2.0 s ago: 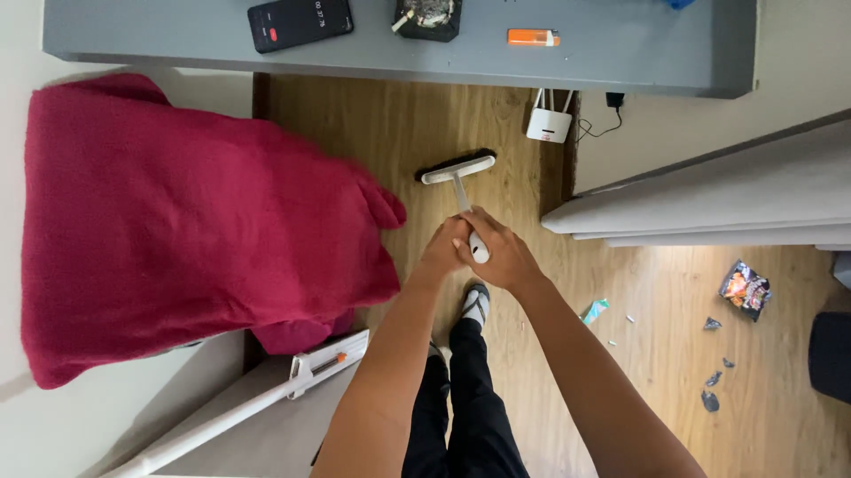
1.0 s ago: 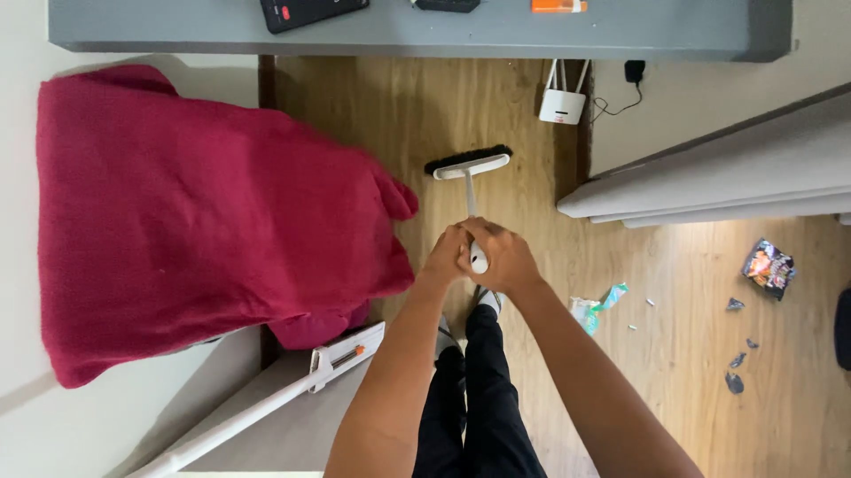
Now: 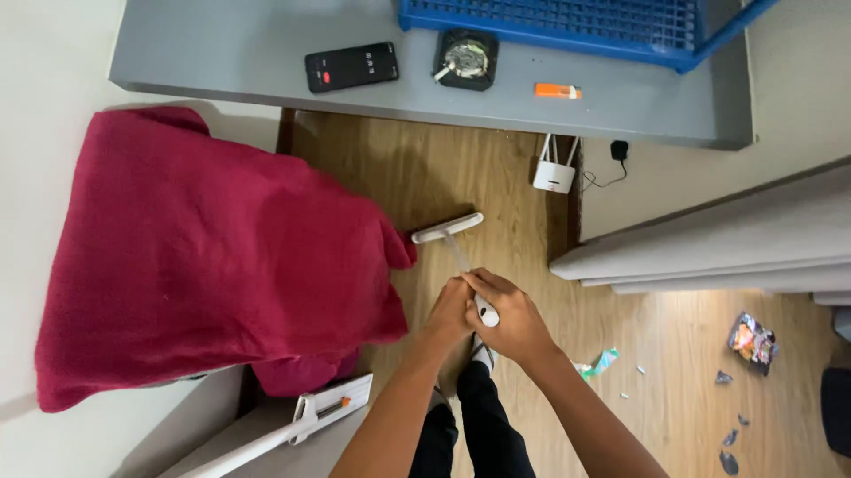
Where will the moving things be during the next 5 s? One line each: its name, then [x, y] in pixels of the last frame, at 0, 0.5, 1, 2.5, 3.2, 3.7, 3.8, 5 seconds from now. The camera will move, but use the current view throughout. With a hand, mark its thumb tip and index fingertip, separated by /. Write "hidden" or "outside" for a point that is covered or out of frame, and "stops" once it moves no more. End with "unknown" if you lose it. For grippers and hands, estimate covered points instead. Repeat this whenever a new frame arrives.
white broom with black bristles: [453, 247] [442, 227] [441, 230] [436, 237] [447, 244] [437, 266] [441, 272] [450, 282]
left hand: [482, 303]/[480, 291] [472, 284]/[468, 264] [467, 267]/[463, 259] [398, 316]/[398, 316] [449, 317]/[453, 322] [439, 300]/[445, 308] [439, 298]/[446, 306] [476, 317]/[472, 309]
right hand: [470, 306]/[464, 273] [453, 277]/[453, 248] [451, 285]/[455, 266] [452, 299]/[432, 273] [461, 316]/[450, 282] [456, 338]/[447, 306] [459, 344]/[449, 310] [467, 336]/[459, 307]

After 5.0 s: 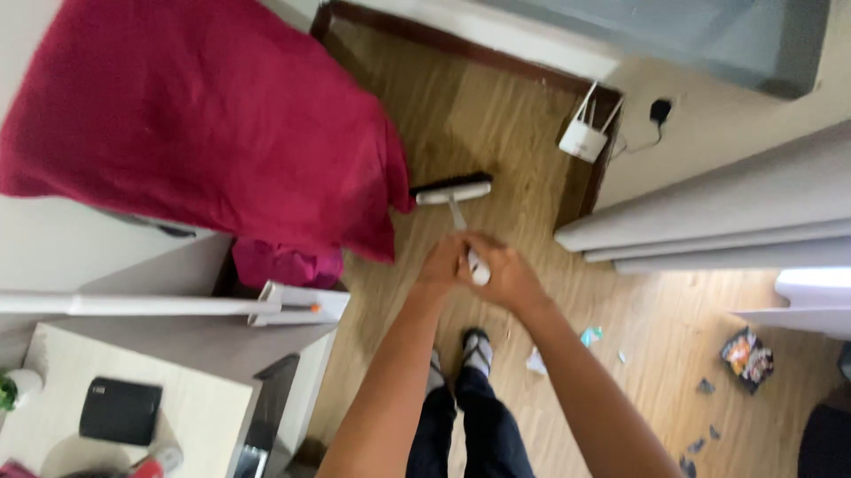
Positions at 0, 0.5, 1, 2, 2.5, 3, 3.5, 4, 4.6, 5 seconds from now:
white broom with black bristles: [456, 212] [457, 202] [458, 204] [467, 165] [460, 160] [448, 176] [448, 204] [449, 234] [458, 270] [465, 273]
left hand: [474, 259]/[472, 252] [473, 226]/[473, 245] [482, 249]/[474, 245] [491, 213]/[491, 211] [484, 210]/[479, 197] [473, 211]/[467, 200] [477, 233]/[466, 223] [486, 261]/[476, 245] [482, 280]/[484, 273] [489, 289]/[488, 282]
right hand: [461, 264]/[460, 234] [468, 250]/[471, 221] [471, 263]/[473, 230] [476, 227]/[475, 185] [473, 221]/[458, 195] [467, 226]/[450, 197] [465, 252]/[446, 227] [474, 278]/[454, 253] [489, 319]/[471, 296] [499, 333]/[478, 307]

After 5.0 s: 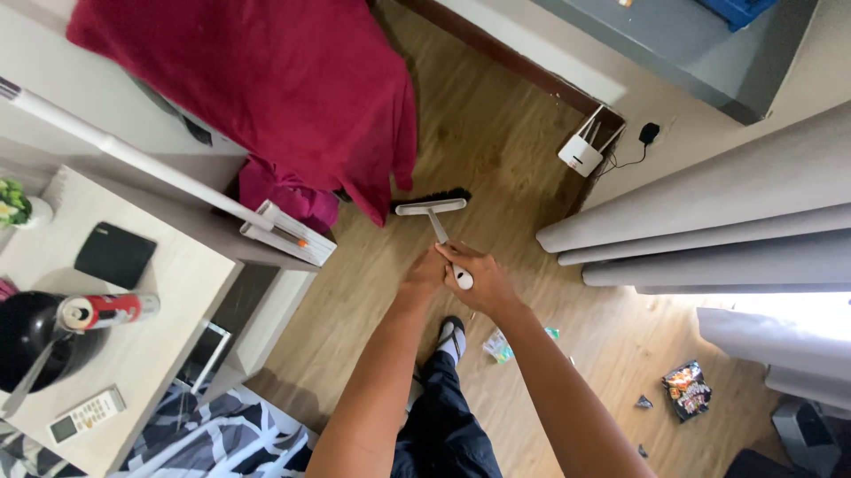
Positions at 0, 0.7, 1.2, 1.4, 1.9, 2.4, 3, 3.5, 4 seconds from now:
white broom with black bristles: [436, 224] [480, 141] [489, 128] [486, 137] [488, 144] [480, 165] [480, 171] [475, 179] [478, 194]
left hand: [455, 253]/[456, 250] [490, 206]/[492, 200] [500, 198]/[502, 172] [491, 203]/[497, 187] [499, 199]/[503, 180] [501, 216]/[503, 201] [499, 229]/[498, 213] [494, 235]/[493, 219] [499, 244]/[496, 231]
right hand: [447, 272]/[436, 244] [474, 203]/[469, 174] [476, 183]/[474, 157] [484, 183]/[478, 162] [493, 176]/[485, 154] [492, 201]/[485, 176] [486, 209]/[478, 185] [480, 218]/[473, 193] [482, 237]/[476, 214]

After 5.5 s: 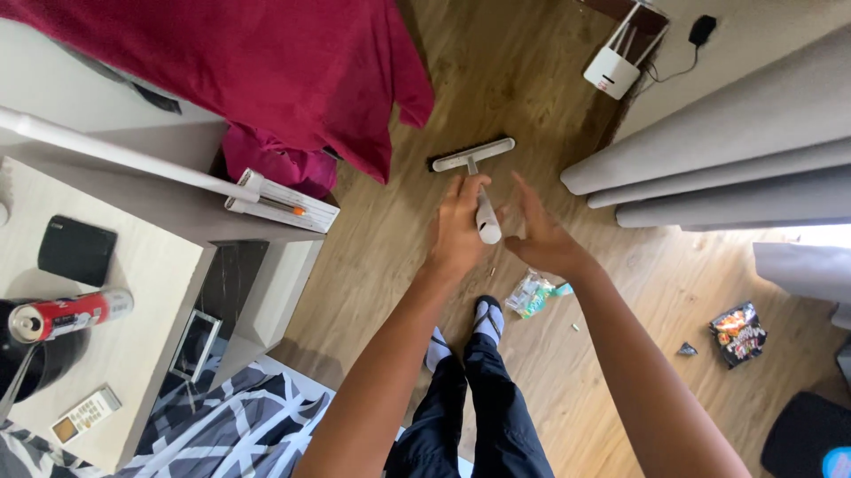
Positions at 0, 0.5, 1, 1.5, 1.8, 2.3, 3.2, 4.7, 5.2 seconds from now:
white broom with black bristles: [475, 173] [483, 159] [519, 114] [534, 106] [534, 108] [530, 116] [515, 142] [503, 172] [520, 153]
left hand: [502, 206]/[486, 177] [540, 219]/[519, 213] [597, 183]/[579, 178] [599, 165]/[584, 171] [583, 147]/[581, 151] [576, 152]/[571, 154] [557, 185]/[550, 187] [553, 201]/[542, 203] [557, 183]/[548, 204]
right hand: [507, 242]/[516, 172] [482, 210]/[478, 197] [557, 148]/[536, 160] [532, 166]/[519, 163] [529, 155]/[528, 137] [518, 177]/[524, 145] [504, 202]/[509, 173] [489, 223]/[490, 207] [499, 206]/[496, 183]

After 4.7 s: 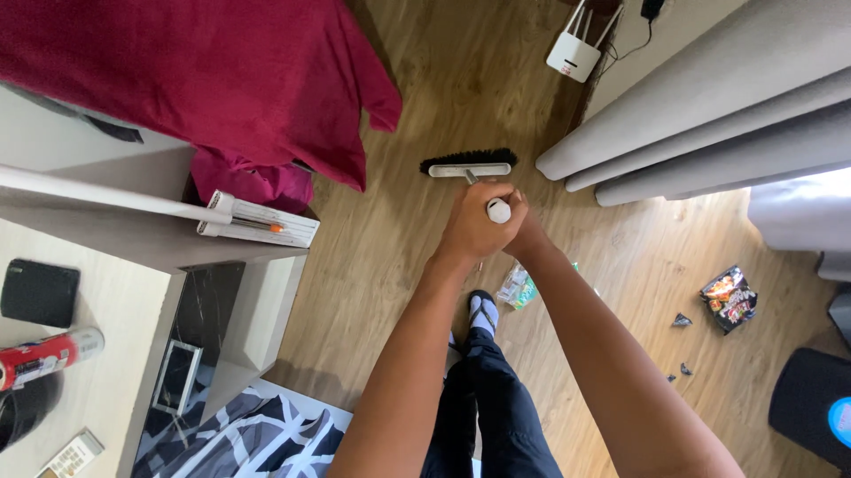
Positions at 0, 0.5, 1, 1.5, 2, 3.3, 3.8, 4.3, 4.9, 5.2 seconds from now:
white broom with black bristles: [471, 177] [480, 156] [517, 120] [546, 102] [549, 117] [519, 158] [515, 169] [532, 169] [556, 136] [553, 112]
left hand: [521, 200]/[512, 203] [516, 183]/[512, 204] [549, 150]/[535, 167] [573, 163]/[565, 175] [583, 180]/[580, 187] [541, 206]/[542, 211] [531, 208]/[539, 215] [570, 220]/[545, 203] [574, 186]/[571, 181] [580, 169]/[578, 160]
right hand: [467, 229]/[466, 212] [471, 212]/[465, 188] [504, 174]/[501, 155] [526, 180]/[531, 151] [530, 164]/[538, 173] [501, 207]/[502, 202] [492, 219]/[495, 213] [490, 235]/[519, 206] [529, 195]/[533, 171] [530, 191]/[535, 157]

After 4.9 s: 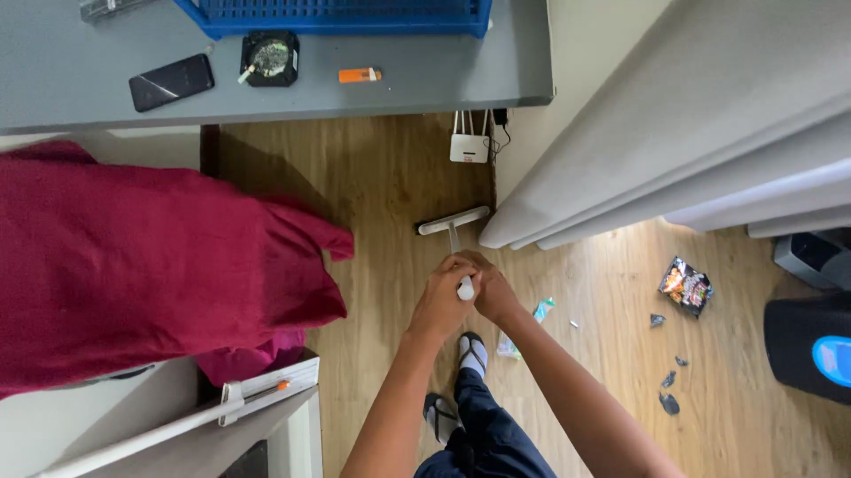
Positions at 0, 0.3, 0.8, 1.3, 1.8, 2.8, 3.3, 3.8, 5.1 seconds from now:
white broom with black bristles: [453, 236] [446, 214] [447, 203] [452, 208] [456, 224] [460, 258] [462, 267] stops
left hand: [478, 277]/[476, 272] [478, 260]/[475, 252] [487, 234]/[477, 232] [487, 224]/[477, 235] [491, 241]/[482, 247] [497, 286]/[487, 292] [497, 296]/[486, 300] [498, 302]/[485, 309] [479, 293]/[476, 286]
right hand: [459, 281]/[453, 261] [462, 270]/[454, 242] [449, 257]/[450, 229] [451, 250]/[453, 234] [458, 264]/[462, 246] [459, 300]/[459, 278] [457, 310]/[459, 285] [459, 316]/[461, 293] [462, 301]/[461, 280]

